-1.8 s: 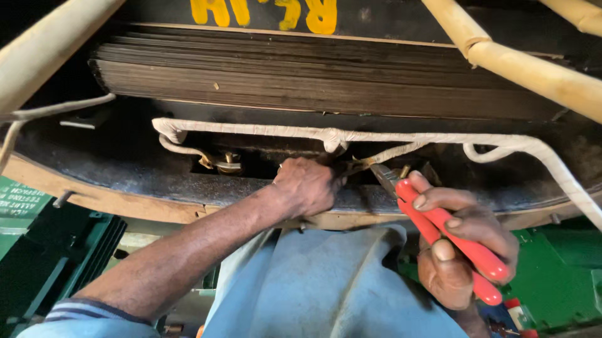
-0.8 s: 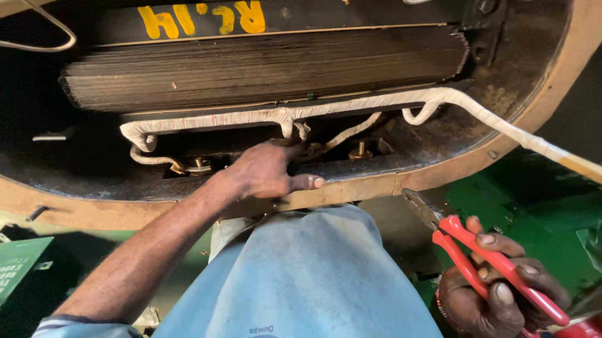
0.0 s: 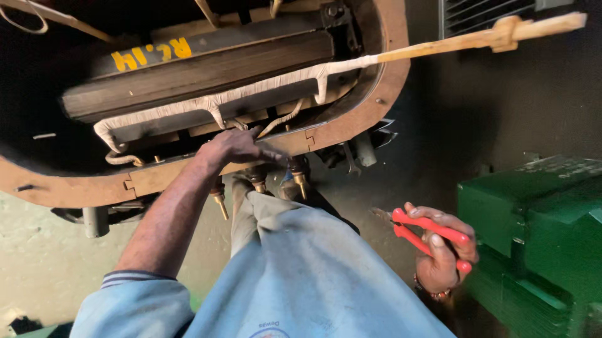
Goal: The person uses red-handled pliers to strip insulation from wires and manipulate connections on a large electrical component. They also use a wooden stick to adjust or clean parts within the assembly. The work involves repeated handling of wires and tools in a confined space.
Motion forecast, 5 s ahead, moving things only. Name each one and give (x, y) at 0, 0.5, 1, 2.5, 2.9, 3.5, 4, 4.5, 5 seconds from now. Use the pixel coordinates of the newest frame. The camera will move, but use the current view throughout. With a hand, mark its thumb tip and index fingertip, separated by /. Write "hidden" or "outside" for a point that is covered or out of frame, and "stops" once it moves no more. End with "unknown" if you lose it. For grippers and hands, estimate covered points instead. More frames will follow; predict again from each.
red-handled pliers: (423, 231) (383, 208) (396, 89) hidden hidden hidden hidden hidden hidden
stick-like tan paper-wrapped lead wire: (428, 49) (428, 49) (428, 49) (388, 48) (413, 53) (308, 78) (298, 84) (282, 95) (278, 92)
left hand: (276, 161)/(260, 122) (290, 134)/(282, 113) (250, 175)/(241, 163) (348, 67)/(347, 64) (345, 70)/(345, 65) (347, 67)/(346, 64) (290, 119)/(284, 129) (254, 124)/(267, 112) (251, 115)/(261, 113)
right hand: (433, 235)/(436, 217) (386, 198)/(372, 183) (379, 110)/(401, 89) (461, 11)/(422, 45) (500, 21)/(456, 41) (255, 132)/(254, 112) (336, 60)/(332, 41) (305, 95)/(323, 84) (309, 96)/(323, 82)

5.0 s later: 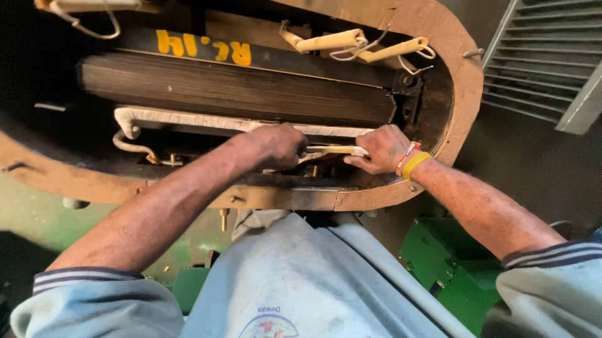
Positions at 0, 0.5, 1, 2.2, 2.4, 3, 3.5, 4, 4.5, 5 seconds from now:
red-handled pliers: hidden hidden hidden hidden hidden hidden (442, 203) (487, 193) (389, 113) (369, 107)
stick-like tan paper-wrapped lead wire: (325, 149) (326, 149) (316, 148) (308, 157) (303, 156) (306, 147) (301, 145) (311, 156) (317, 163) (318, 159)
left hand: (287, 160)/(297, 156) (277, 162)/(300, 141) (286, 152)/(290, 142) (282, 163)/(277, 159) (281, 160)/(274, 159) (294, 156)/(274, 158) (292, 154)/(285, 148) (294, 155)/(284, 156) (297, 160)/(279, 173) (297, 161)/(283, 167)
right hand: (350, 158)/(370, 150) (352, 161)/(365, 150) (356, 126)/(369, 126) (428, 159)/(432, 154) (426, 204)/(441, 199) (390, 188)/(401, 178) (428, 197)/(459, 192) (510, 195)/(528, 159) (405, 126)/(410, 61) (376, 121)/(387, 61)

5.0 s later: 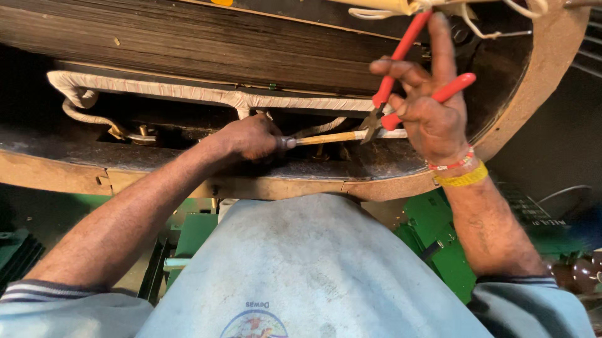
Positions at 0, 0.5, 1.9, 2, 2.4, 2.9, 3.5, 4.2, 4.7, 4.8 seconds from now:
red-handled pliers: (395, 92) (375, 96) (376, 175) (382, 178) (367, 188) (360, 186) (362, 182) (401, 185) (452, 299) (448, 308)
stick-like tan paper-wrapped lead wire: (322, 139) (317, 144) (313, 138) (318, 142) (317, 144) (318, 129) (317, 137) (323, 152) (338, 195) (335, 200)
left hand: (296, 148)/(279, 151) (294, 147)/(279, 149) (286, 145)/(276, 139) (288, 147)/(274, 146) (287, 151)/(269, 150) (293, 138)/(266, 136) (300, 140)/(273, 129) (306, 154)/(288, 145) (299, 204)/(279, 205) (284, 220)/(276, 206)
right hand: (403, 115)/(430, 24) (379, 88)/(363, 31) (382, 194)/(398, 178) (389, 197)/(410, 181) (370, 216)/(395, 216) (355, 201)/(363, 194) (361, 205)/(382, 174) (408, 219)/(488, 161) outside/(573, 310) outside/(559, 299)

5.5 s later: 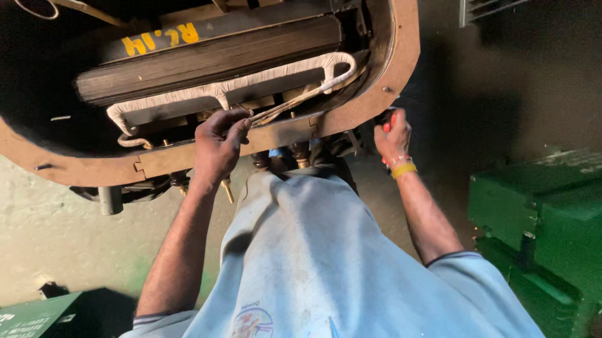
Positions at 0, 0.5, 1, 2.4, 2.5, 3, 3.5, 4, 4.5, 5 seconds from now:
stick-like tan paper-wrapped lead wire: (280, 108) (272, 105) (272, 98) (291, 112) (294, 108) (294, 106) (304, 96) (306, 97) (305, 95) (314, 96)
left hand: (245, 124)/(247, 118) (236, 121)/(240, 111) (233, 114)/(241, 105) (238, 133)/(242, 127) (243, 134)/(245, 126) (256, 119)/(243, 99) (307, 102)/(312, 96) (306, 88)/(308, 91) (308, 94)/(308, 94) (312, 87)/(306, 96)
right hand: (381, 126)/(390, 117) (392, 77)/(394, 72) (264, 109)/(253, 119) (302, 105)/(302, 110) (306, 101)/(304, 103) (314, 103)/(308, 103) (307, 96)/(302, 103) (314, 101)/(311, 101) (443, 139)/(449, 130) (414, 151)/(428, 137)

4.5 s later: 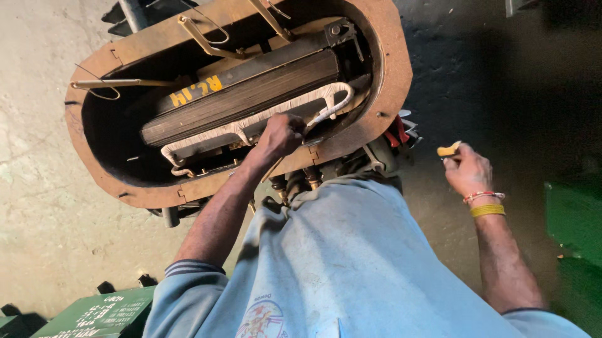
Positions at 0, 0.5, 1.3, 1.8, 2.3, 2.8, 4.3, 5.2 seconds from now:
stick-like tan paper-wrapped lead wire: (303, 132) (315, 130) (294, 143) (288, 144) (290, 141) (302, 130) (288, 125) (282, 120)
left hand: (302, 133)/(303, 132) (310, 124)/(306, 131) (245, 266)/(247, 268) (249, 218)/(246, 209) (237, 183)/(232, 177) (311, 122)/(312, 126) (273, 174)/(265, 153) (264, 140)/(266, 128)
right hand: (446, 159)/(453, 150) (420, 172)/(435, 157) (307, 122)/(299, 137) (303, 130)/(300, 141) (301, 136)/(296, 138) (305, 156)/(304, 163) (376, 127)/(390, 110) (304, 119)/(298, 111)

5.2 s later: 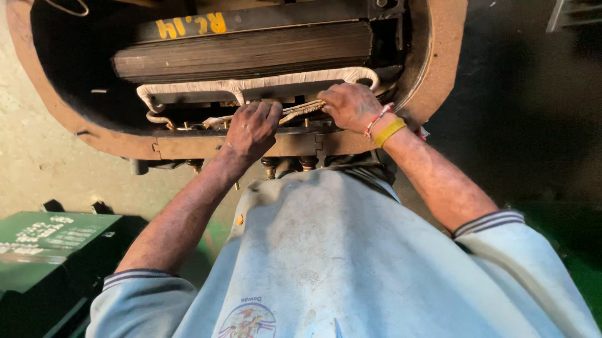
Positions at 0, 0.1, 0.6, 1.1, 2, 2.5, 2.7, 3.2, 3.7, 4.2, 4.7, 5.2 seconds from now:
red-handled pliers: hidden hidden hidden hidden hidden hidden hidden hidden hidden (445, 141) (480, 174) (500, 124)
stick-like tan paper-wrapped lead wire: (301, 108) (292, 108) (290, 112) (302, 113) (295, 117) (303, 116) (303, 116) (307, 114) (311, 116) (305, 116) (341, 114) (344, 99)
left hand: (269, 121)/(276, 107) (263, 118)/(269, 107) (276, 118)/(281, 111) (298, 118)/(285, 115) (286, 125)/(281, 119) (290, 121)/(279, 130) (288, 122)/(282, 126) (286, 119)/(278, 123) (283, 118)/(275, 123) (286, 120)/(280, 121) (316, 119)/(301, 133) (314, 115)/(307, 118)
right hand: (323, 108)/(319, 96) (319, 111)/(316, 101) (324, 113)/(322, 111) (326, 115)/(323, 112) (315, 107)/(312, 97) (432, 99)/(434, 93) (455, 119)/(458, 112) (428, 142)/(442, 126) (403, 133)/(421, 120) (430, 144)/(462, 125) (466, 163)/(490, 152) (502, 121)/(509, 87)

